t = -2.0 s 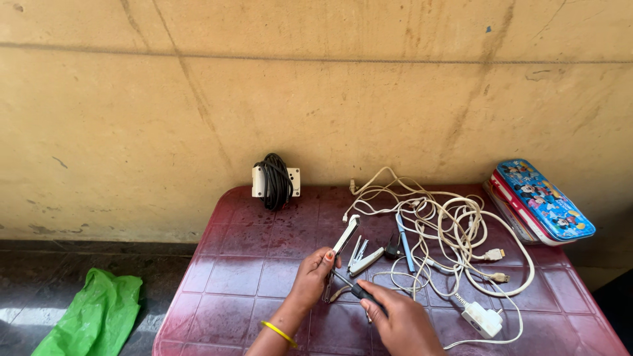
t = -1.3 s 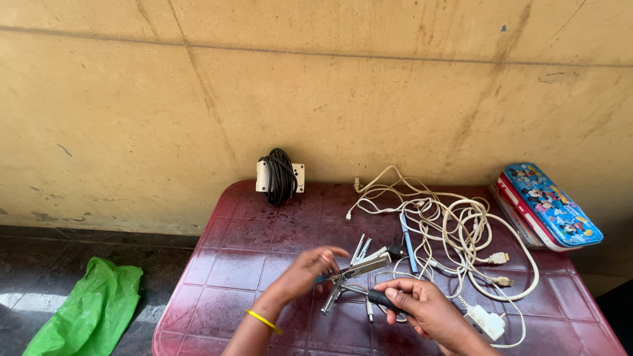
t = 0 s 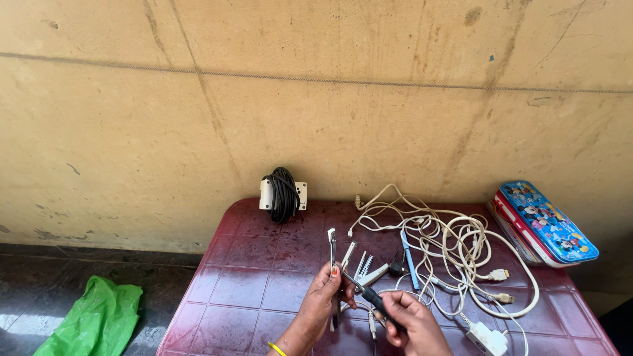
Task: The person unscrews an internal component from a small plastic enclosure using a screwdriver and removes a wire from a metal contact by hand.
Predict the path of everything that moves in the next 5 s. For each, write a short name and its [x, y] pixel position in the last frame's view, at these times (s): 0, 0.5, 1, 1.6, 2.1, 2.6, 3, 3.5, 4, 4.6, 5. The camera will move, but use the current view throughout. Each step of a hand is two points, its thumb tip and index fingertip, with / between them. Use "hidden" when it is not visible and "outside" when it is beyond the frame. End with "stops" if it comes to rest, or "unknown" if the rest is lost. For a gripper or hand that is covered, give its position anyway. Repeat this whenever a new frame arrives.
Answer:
black-handled screwdriver: [372, 296] [369, 296] [367, 296] [372, 292] [369, 286] [376, 292] [362, 290] [360, 282] [357, 290] [365, 299] [364, 305]
small silver metal stapler: [334, 273] [337, 271] [341, 271] [340, 269] [340, 274] [353, 272] [341, 269] [337, 271] [327, 271] [339, 275] [335, 274]
left hand: [337, 268]/[345, 275] [341, 268]/[350, 277] [345, 270]/[356, 277] [343, 266]/[352, 277] [347, 273]/[353, 282] [368, 288]/[360, 277] [351, 269]/[353, 273] [344, 267]/[347, 278] [334, 265]/[337, 276] [345, 270]/[346, 282] [341, 268]/[343, 282]
right hand: [389, 299]/[382, 298] [381, 304]/[377, 300] [370, 314]/[374, 298] [371, 311]/[376, 288] [385, 287]/[378, 284] [386, 282]/[370, 299] [369, 290]/[352, 295] [367, 289]/[365, 297] [359, 305]/[369, 302] [354, 310]/[362, 310] [370, 302]/[362, 317]

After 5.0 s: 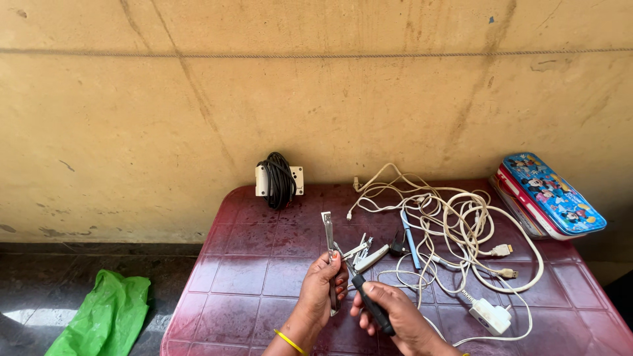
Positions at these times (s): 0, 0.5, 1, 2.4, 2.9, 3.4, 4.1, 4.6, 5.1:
black-handled screwdriver: [362, 289] [365, 291] [373, 292] hidden hidden hidden [388, 298] [385, 290] [385, 289]
small silver metal stapler: [331, 259] [335, 258] [341, 264] [347, 245] [346, 254] [345, 265] [354, 267] [347, 266] [343, 267]
left hand: [337, 253]/[340, 266] [341, 256]/[343, 267] [347, 260]/[349, 274] [354, 252]/[357, 258] unknown
right hand: [368, 286]/[361, 301] [375, 283]/[352, 303] [370, 305]/[387, 301] unknown

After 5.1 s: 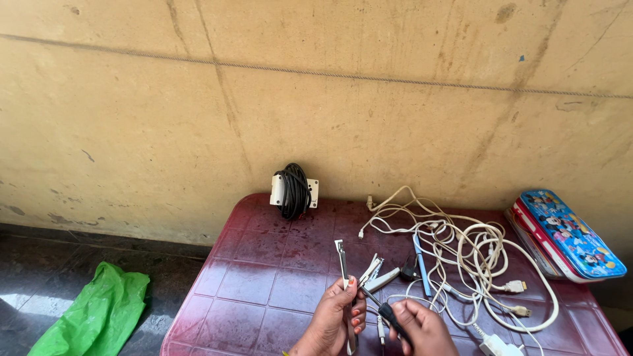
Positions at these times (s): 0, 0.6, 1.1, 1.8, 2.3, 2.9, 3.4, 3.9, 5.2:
black-handled screwdriver: [386, 311] [385, 323] [393, 306] [447, 286] [387, 330] [428, 292] [412, 295] [416, 293] [422, 281]
small silver metal stapler: [346, 285] [351, 286] [327, 273] [357, 290] [353, 287] [394, 310] [382, 301] [388, 307] [233, 261]
left hand: [353, 279]/[357, 294] [361, 289]/[359, 293] [322, 260]/[333, 277] [353, 282]/[369, 292] [343, 278]/[359, 279] [392, 332]/[399, 310] [385, 325]/[382, 295] [384, 325]/[377, 310] [219, 246]/[216, 243]
right hand: [392, 309]/[386, 314] [394, 314]/[382, 329] [399, 316]/[398, 298] [431, 298]/[440, 281] [374, 337]/[369, 329] [416, 294]/[408, 288] [395, 314]/[406, 277] [395, 309]/[395, 301] [407, 292]/[409, 278]

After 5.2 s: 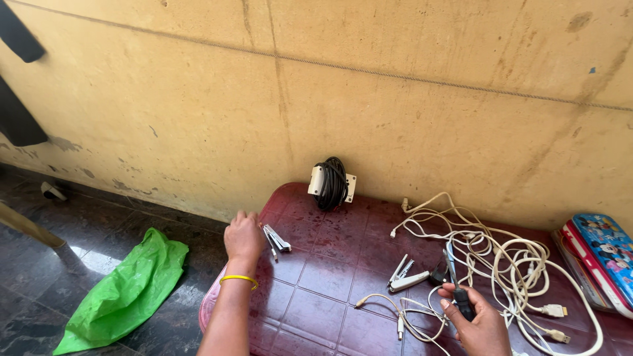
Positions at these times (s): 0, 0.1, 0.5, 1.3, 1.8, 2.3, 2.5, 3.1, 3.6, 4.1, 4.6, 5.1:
black-handled screwdriver: [459, 293] [458, 293] [458, 294] [469, 287] [464, 291] [472, 287] [484, 289] [459, 295] [464, 299] [461, 284] [430, 310] [410, 319]
small silver metal stapler: [275, 240] [275, 243] [275, 233] [269, 228] stops
off-white and metal stapler: [405, 278] [405, 278] [405, 278] [405, 278] [408, 275] [393, 227] [399, 248] [420, 329] [425, 337] [417, 317] [372, 294] [381, 298]
left hand: [262, 225]/[259, 221] [272, 231]/[258, 235] [280, 229]/[265, 225] [339, 259]/[336, 252] [398, 293]/[405, 276] [385, 250]/[390, 236] [393, 264]/[397, 257] [415, 344]/[424, 330] [431, 336]/[439, 307] [415, 298]/[432, 315] [371, 267]/[384, 278] [377, 274]/[390, 281]
right hand: [442, 300]/[445, 287] [442, 301]/[445, 288] [441, 302]/[444, 290] [452, 296]/[456, 282] [446, 298]/[452, 287] [456, 297]/[460, 283] [464, 297]/[466, 283] [447, 302]/[441, 311] [449, 303]/[448, 295] [450, 284]/[443, 286] [430, 325]/[430, 298] [410, 331]/[408, 299]

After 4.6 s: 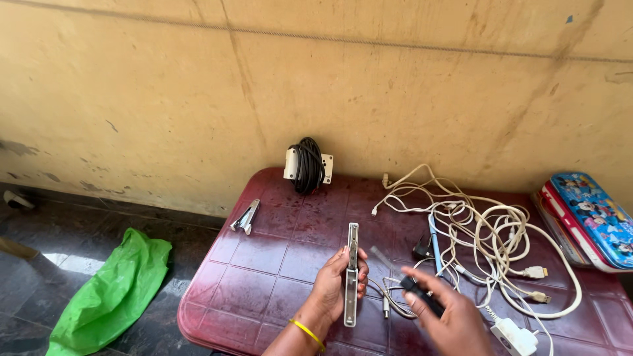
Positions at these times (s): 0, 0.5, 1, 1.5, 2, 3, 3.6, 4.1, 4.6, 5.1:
black-handled screwdriver: [408, 284] [389, 296] [387, 300] [384, 285] [372, 311] [390, 293] [391, 295] [390, 298] [383, 295] [401, 301]
off-white and metal stapler: [351, 273] [359, 276] [360, 270] [358, 272] [342, 271] [354, 270] [353, 267] [362, 274] [355, 268] [344, 253]
left hand: [347, 246]/[361, 257] [353, 253]/[367, 259] [350, 249]/[364, 253] [349, 250]/[363, 254] [331, 244]/[346, 253] [351, 248]/[363, 258] [345, 243]/[359, 252] [355, 250]/[370, 258] [343, 246]/[358, 253] [338, 233]/[348, 243]
right hand: [409, 299]/[408, 272] [389, 308]/[385, 276] [390, 302]/[380, 286] [392, 308]/[380, 279] [375, 321]/[371, 292] [389, 311]/[385, 277] [390, 312]/[386, 279] [388, 313]/[384, 282] [380, 310]/[380, 285] [394, 309]/[402, 291]

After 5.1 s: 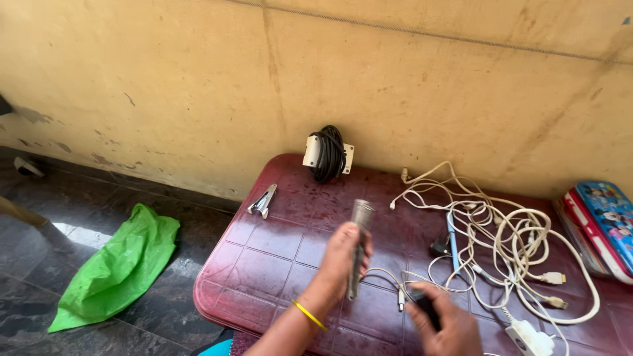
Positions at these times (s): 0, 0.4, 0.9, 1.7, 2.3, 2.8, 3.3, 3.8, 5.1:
black-handled screwdriver: [415, 298] [454, 283] [442, 293] [410, 279] [404, 292] [402, 294] [400, 295] [391, 301] [410, 277]
off-white and metal stapler: [358, 247] [399, 276] [393, 285] [349, 245] [359, 254] [361, 255] [365, 258] [375, 267] [373, 255]
left hand: [353, 227]/[362, 237] [401, 272]/[402, 284] [390, 266]/[398, 277] [341, 221]/[355, 229] [357, 230]/[369, 240] [362, 233]/[373, 244] [366, 236]/[376, 249] [380, 251]/[386, 263] [371, 241]/[377, 244]
right hand: [409, 305]/[417, 287] [433, 276]/[431, 271] [411, 291]/[417, 296] [415, 298]/[417, 274] [412, 310]/[409, 286] [411, 313]/[408, 290] [408, 314]/[404, 290] [398, 318]/[393, 296] [408, 291]/[418, 281]

